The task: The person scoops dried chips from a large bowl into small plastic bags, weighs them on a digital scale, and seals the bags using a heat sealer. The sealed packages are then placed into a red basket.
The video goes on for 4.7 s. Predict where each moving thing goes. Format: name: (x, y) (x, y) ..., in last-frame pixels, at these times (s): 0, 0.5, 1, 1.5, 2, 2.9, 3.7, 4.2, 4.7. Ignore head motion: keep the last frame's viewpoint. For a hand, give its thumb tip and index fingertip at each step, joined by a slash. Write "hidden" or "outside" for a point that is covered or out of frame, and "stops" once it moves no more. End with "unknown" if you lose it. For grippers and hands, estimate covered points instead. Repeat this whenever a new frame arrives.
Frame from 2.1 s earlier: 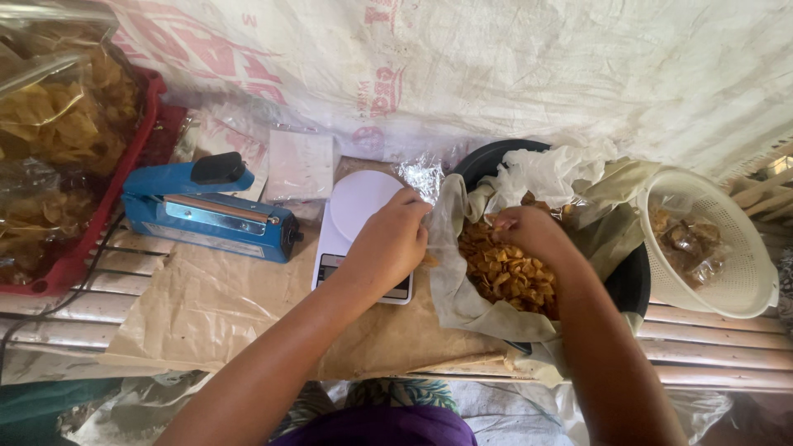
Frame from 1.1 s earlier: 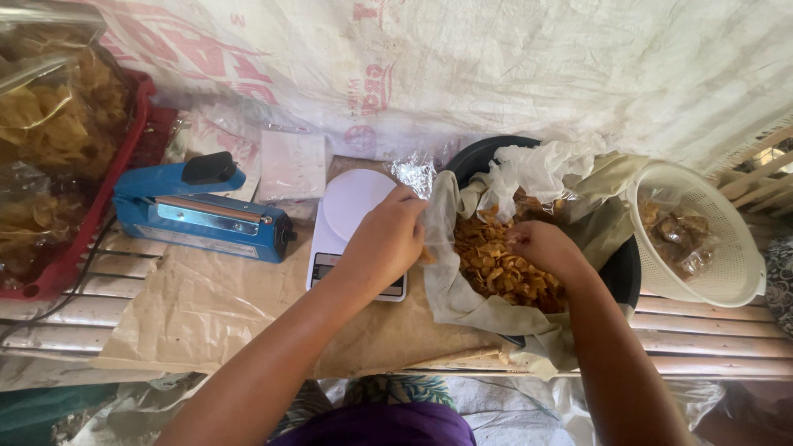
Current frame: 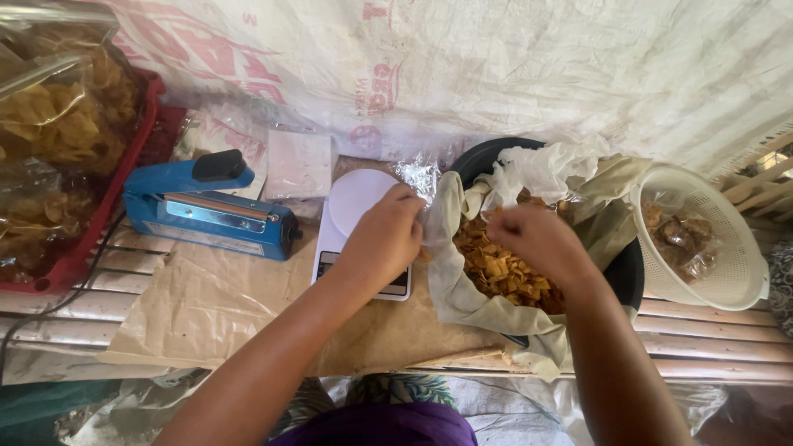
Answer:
left hand: (416, 221)/(425, 205) (427, 233)/(434, 215) (423, 235)/(432, 217) (417, 226)/(422, 210) (427, 238)/(434, 227) (417, 224)/(426, 208) (425, 239)/(434, 222) (414, 229)/(424, 213) (415, 231)/(423, 214)
right hand: (491, 235)/(491, 232) (508, 251)/(509, 246) (497, 221)/(496, 213) (529, 264)/(533, 259) (468, 220)/(470, 214) (509, 233)/(503, 224) (475, 223)/(475, 218) (482, 227)/(477, 221) (470, 233)/(460, 222)

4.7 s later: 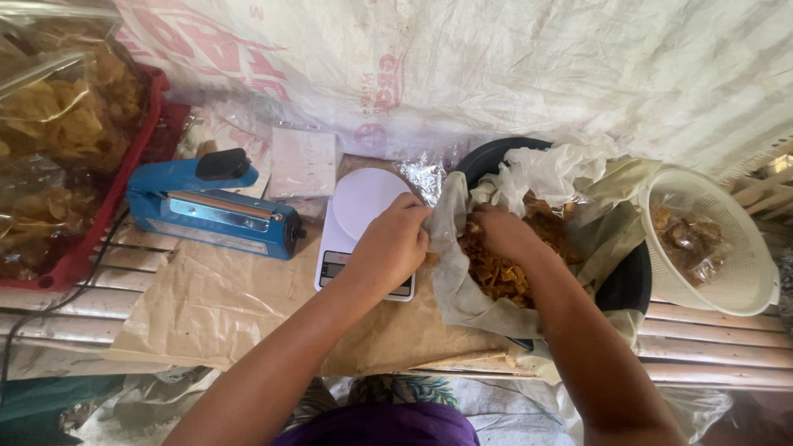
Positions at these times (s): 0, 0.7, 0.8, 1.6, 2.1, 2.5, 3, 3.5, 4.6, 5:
small clear plastic bag: (432, 244) (432, 245) (433, 239) (445, 242) (451, 245) (444, 242) (443, 242) (439, 242) (432, 230) (431, 229)
left hand: (421, 231)/(430, 213) (421, 232)/(431, 214) (422, 233)/(431, 214) (435, 236)/(441, 221) (440, 240)/(448, 222) (437, 246)/(440, 223) (433, 235)/(440, 215) (431, 234)/(439, 215) (422, 225)/(431, 207) (421, 225)/(430, 206)
right hand: (476, 232)/(466, 222) (480, 244)/(474, 237) (491, 242)/(484, 234) (527, 217)/(520, 213) (516, 227)/(507, 214) (492, 219)/(487, 212) (528, 259)/(529, 257) (479, 216)/(477, 209) (495, 266)/(489, 228) (535, 247)/(524, 234)

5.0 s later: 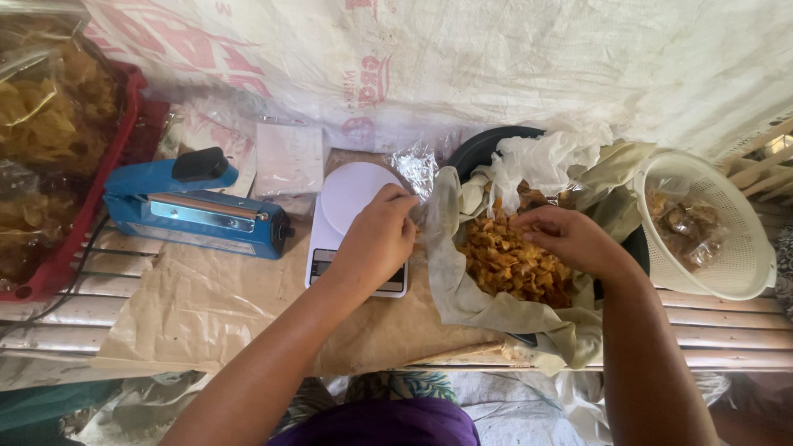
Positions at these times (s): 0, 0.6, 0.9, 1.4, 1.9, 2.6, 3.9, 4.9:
left hand: (409, 222)/(417, 202) (410, 223)/(417, 203) (407, 222)/(416, 202) (409, 223)/(415, 203) (410, 225)/(418, 205) (413, 228)/(420, 208) (412, 224)/(421, 204) (423, 231)/(432, 209)
right hand: (526, 238)/(515, 226) (505, 247)/(506, 239) (504, 248)/(507, 237) (525, 244)/(517, 238) (516, 242)/(517, 239) (488, 265)/(485, 257) (496, 262)/(484, 248) (501, 223)/(501, 213)

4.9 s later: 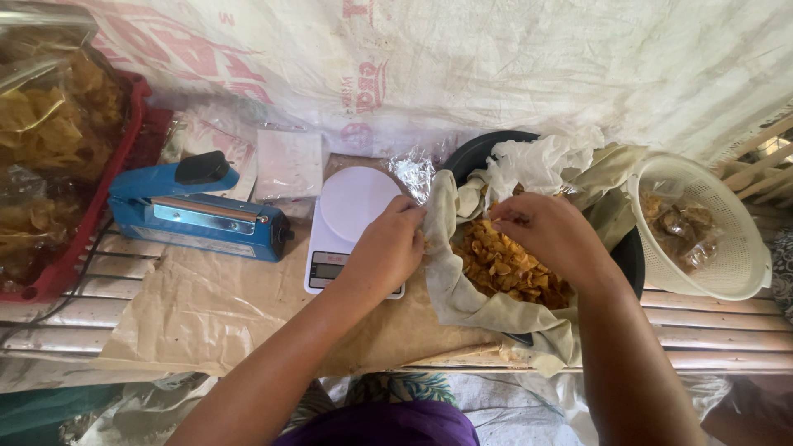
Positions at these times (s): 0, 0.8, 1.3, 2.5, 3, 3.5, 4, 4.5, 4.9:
small clear plastic bag: (426, 237) (421, 238) (435, 240) (430, 240) (424, 239) (428, 237) (415, 230) (424, 235) (410, 230)
left hand: (418, 233)/(426, 211) (411, 232)/(419, 212) (424, 237)/(430, 212) (419, 237)/(425, 211) (413, 236)/(422, 212) (415, 235)/(425, 212) (407, 228)/(413, 205) (414, 234)/(424, 210) (390, 221)/(403, 197)
right hand: (494, 224)/(494, 215) (480, 242)/(480, 233) (482, 215)/(478, 205) (499, 242)/(498, 237) (456, 243)/(453, 229) (446, 221)/(440, 205) (486, 263)/(486, 256) (473, 214)/(469, 208) (436, 231)/(428, 223)

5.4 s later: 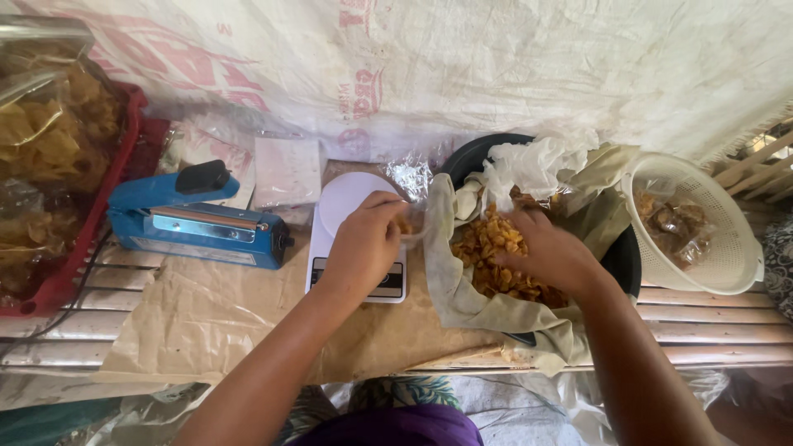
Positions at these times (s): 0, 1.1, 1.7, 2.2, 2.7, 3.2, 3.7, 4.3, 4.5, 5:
left hand: (392, 226)/(402, 208) (391, 225)/(400, 205) (407, 237)/(415, 219) stops
right hand: (498, 259)/(506, 209) (520, 249)/(517, 240) (505, 234)/(509, 227) (474, 231)/(470, 227) (482, 234)/(484, 231) (486, 236)/(488, 231) (502, 253)/(504, 252) (473, 226)/(473, 219) (492, 285)/(481, 269) (524, 253)/(527, 245)

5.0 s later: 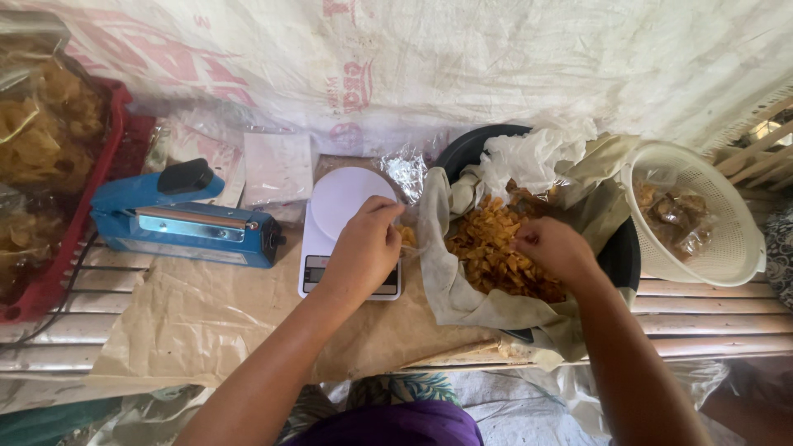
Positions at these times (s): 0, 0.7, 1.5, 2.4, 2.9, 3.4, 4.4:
right hand: (518, 244)/(522, 236) (487, 215)/(484, 209) (504, 238)/(498, 230) (504, 235)/(508, 236) (479, 215)/(480, 210) (469, 226)/(466, 220) (501, 249)/(500, 247)

